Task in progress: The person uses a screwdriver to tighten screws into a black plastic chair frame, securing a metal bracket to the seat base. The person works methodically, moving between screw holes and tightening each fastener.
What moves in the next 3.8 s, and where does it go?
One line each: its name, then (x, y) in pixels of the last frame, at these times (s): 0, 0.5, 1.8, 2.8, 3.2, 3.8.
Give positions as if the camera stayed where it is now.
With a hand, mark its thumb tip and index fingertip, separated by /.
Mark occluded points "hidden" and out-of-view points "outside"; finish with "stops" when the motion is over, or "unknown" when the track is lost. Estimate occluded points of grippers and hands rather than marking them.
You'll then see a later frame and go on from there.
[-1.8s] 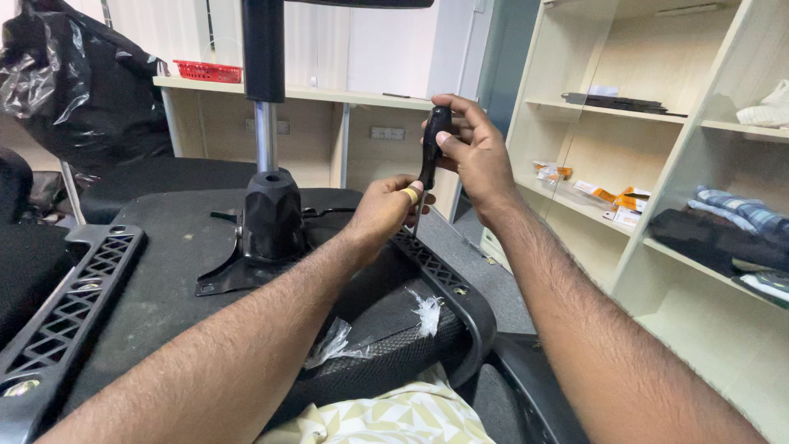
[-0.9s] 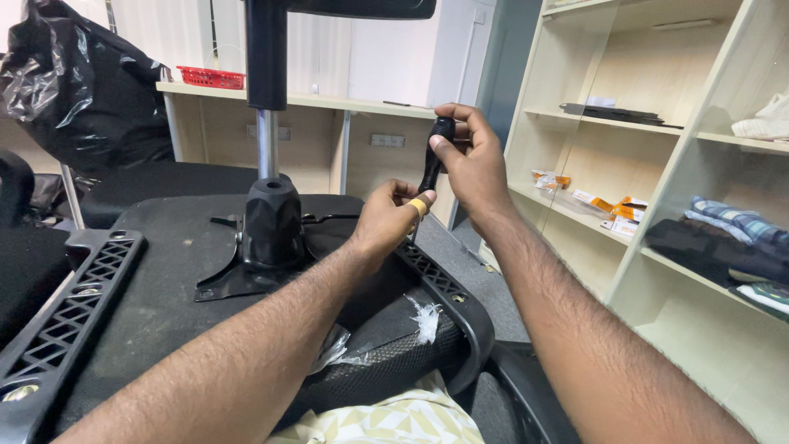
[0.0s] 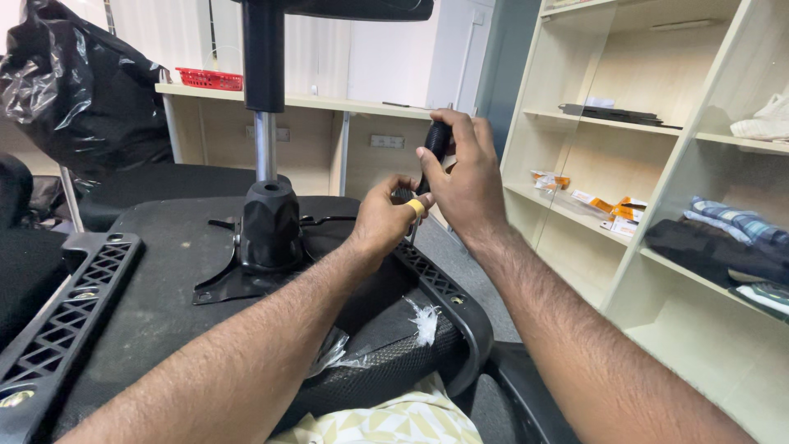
left hand: (433, 197)/(421, 192) (418, 189)/(424, 193) (426, 199)/(423, 215) (427, 215)/(420, 213) (424, 211)/(428, 212) (429, 218)/(420, 219)
right hand: (424, 154)/(436, 116) (429, 149)/(426, 114) (414, 149)/(416, 113) (428, 143)/(453, 111) (443, 140)/(439, 110) (422, 150)/(438, 112)

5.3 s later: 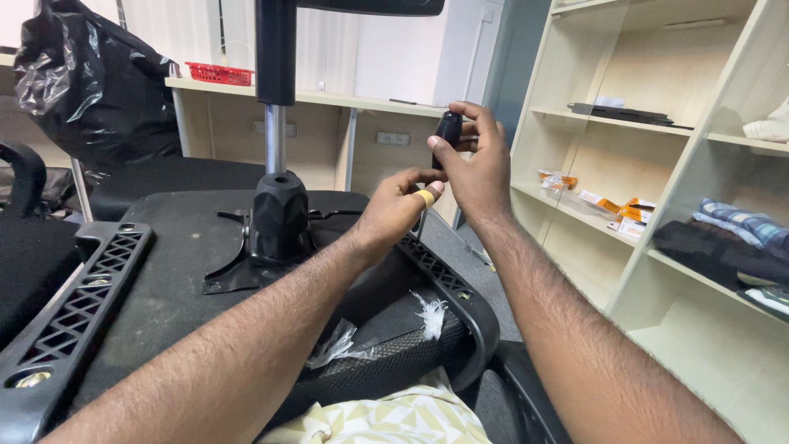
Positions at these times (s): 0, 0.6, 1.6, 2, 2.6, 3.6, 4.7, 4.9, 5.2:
right hand: (432, 144)/(452, 108) (449, 140)/(452, 105) (433, 142)/(444, 106) (448, 139)/(445, 104) (430, 143)/(453, 109) (426, 142)/(436, 108) (438, 139)/(453, 103) (437, 143)/(455, 111) (452, 137)/(453, 105)

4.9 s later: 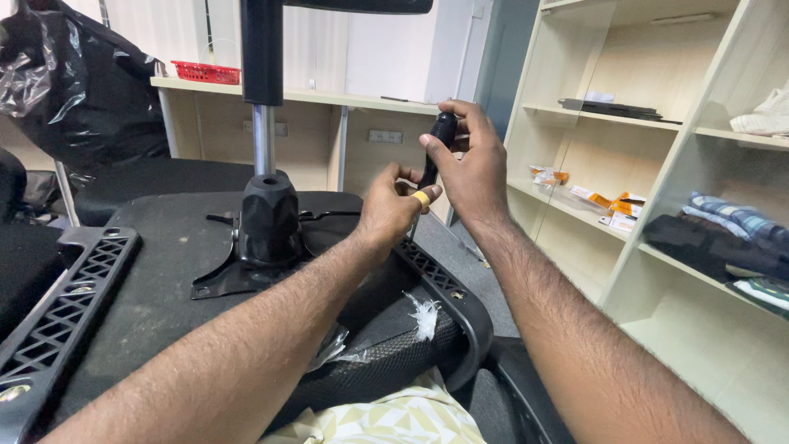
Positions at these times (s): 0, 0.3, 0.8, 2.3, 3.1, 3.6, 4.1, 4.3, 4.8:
left hand: (437, 191)/(420, 184) (426, 182)/(424, 174) (435, 185)/(428, 181) (429, 179)/(417, 177) (437, 190)/(415, 185) (418, 164)/(414, 162) (435, 175)/(419, 154) (439, 182)/(413, 159) (438, 165)/(425, 138)
right hand: (425, 141)/(442, 107) (440, 134)/(441, 102) (435, 138)/(443, 98) (432, 129)/(433, 106) (427, 135)/(437, 101) (445, 128)/(447, 104) (446, 134)/(450, 108) (430, 138)/(446, 110) (442, 134)/(449, 108)

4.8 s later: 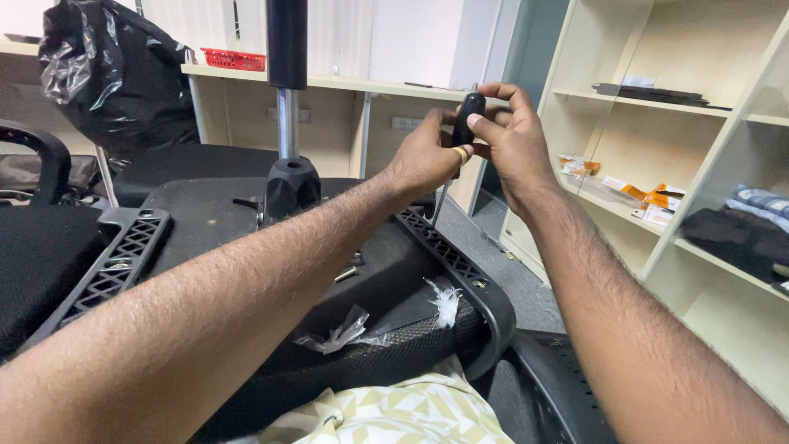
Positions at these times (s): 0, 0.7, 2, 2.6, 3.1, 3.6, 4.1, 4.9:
left hand: (468, 151)/(454, 124) (471, 156)/(452, 134) (474, 161)/(448, 142) (459, 157)/(452, 127) (474, 160)/(445, 134) (455, 160)/(449, 132) (469, 165)/(442, 142) (453, 158)/(453, 139)
right hand: (473, 119)/(481, 92) (448, 119)/(476, 96) (457, 118)/(473, 95) (480, 116)/(475, 92) (456, 117)/(480, 93) (472, 117)/(472, 91) (451, 123)/(474, 92) (471, 120)/(473, 91)

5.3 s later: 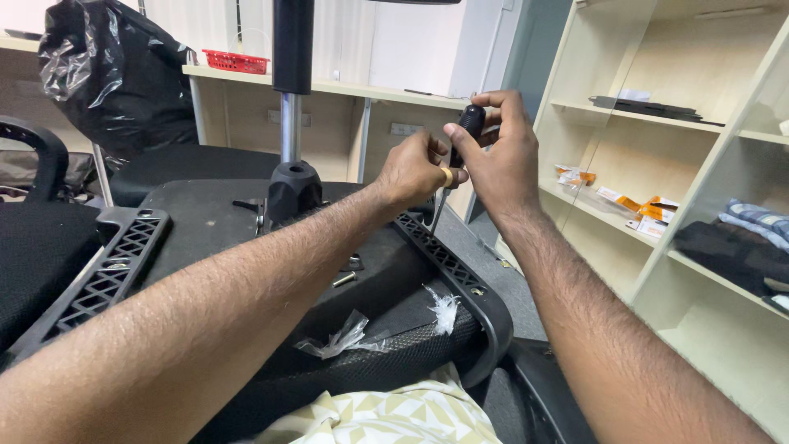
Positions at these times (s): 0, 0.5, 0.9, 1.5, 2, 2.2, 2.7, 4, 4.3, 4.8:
left hand: (465, 178)/(438, 155) (453, 172)/(455, 151) (462, 174)/(444, 157) (455, 172)/(451, 174) (461, 172)/(449, 174) (468, 182)/(438, 177) (451, 172)/(453, 159) (451, 163)/(448, 160) (456, 171)/(442, 154) (460, 160)/(450, 142)
right hand: (453, 130)/(478, 106) (470, 126)/(471, 98) (462, 135)/(476, 95) (467, 137)/(472, 99) (455, 129)/(475, 95) (454, 127)/(478, 104) (470, 122)/(461, 94) (451, 137)/(471, 90) (453, 136)/(477, 94) (451, 131)/(458, 95)

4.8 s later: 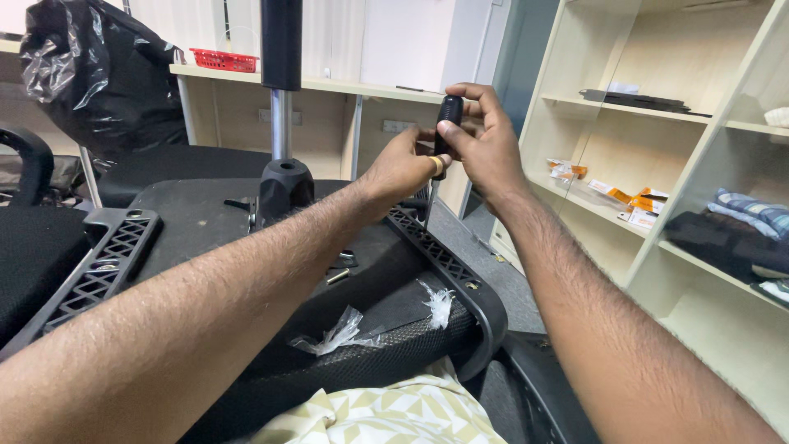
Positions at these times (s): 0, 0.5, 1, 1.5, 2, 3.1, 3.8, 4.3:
black-handled screwdriver: (441, 150) (444, 150) (452, 153) stops
left hand: (451, 155)/(440, 137) (450, 165)/(430, 141) (466, 174)/(441, 150) (455, 164)/(447, 144) (468, 172)/(448, 158) (466, 166)/(447, 151) (460, 165)/(446, 157) (459, 167)/(451, 152)
right hand: (441, 127)/(447, 90) (452, 130)/(454, 91) (449, 120)/(475, 97) (466, 119)/(463, 92) (461, 125)/(483, 96) (469, 116)/(466, 95) (472, 120)/(476, 97) (471, 118)/(472, 97)

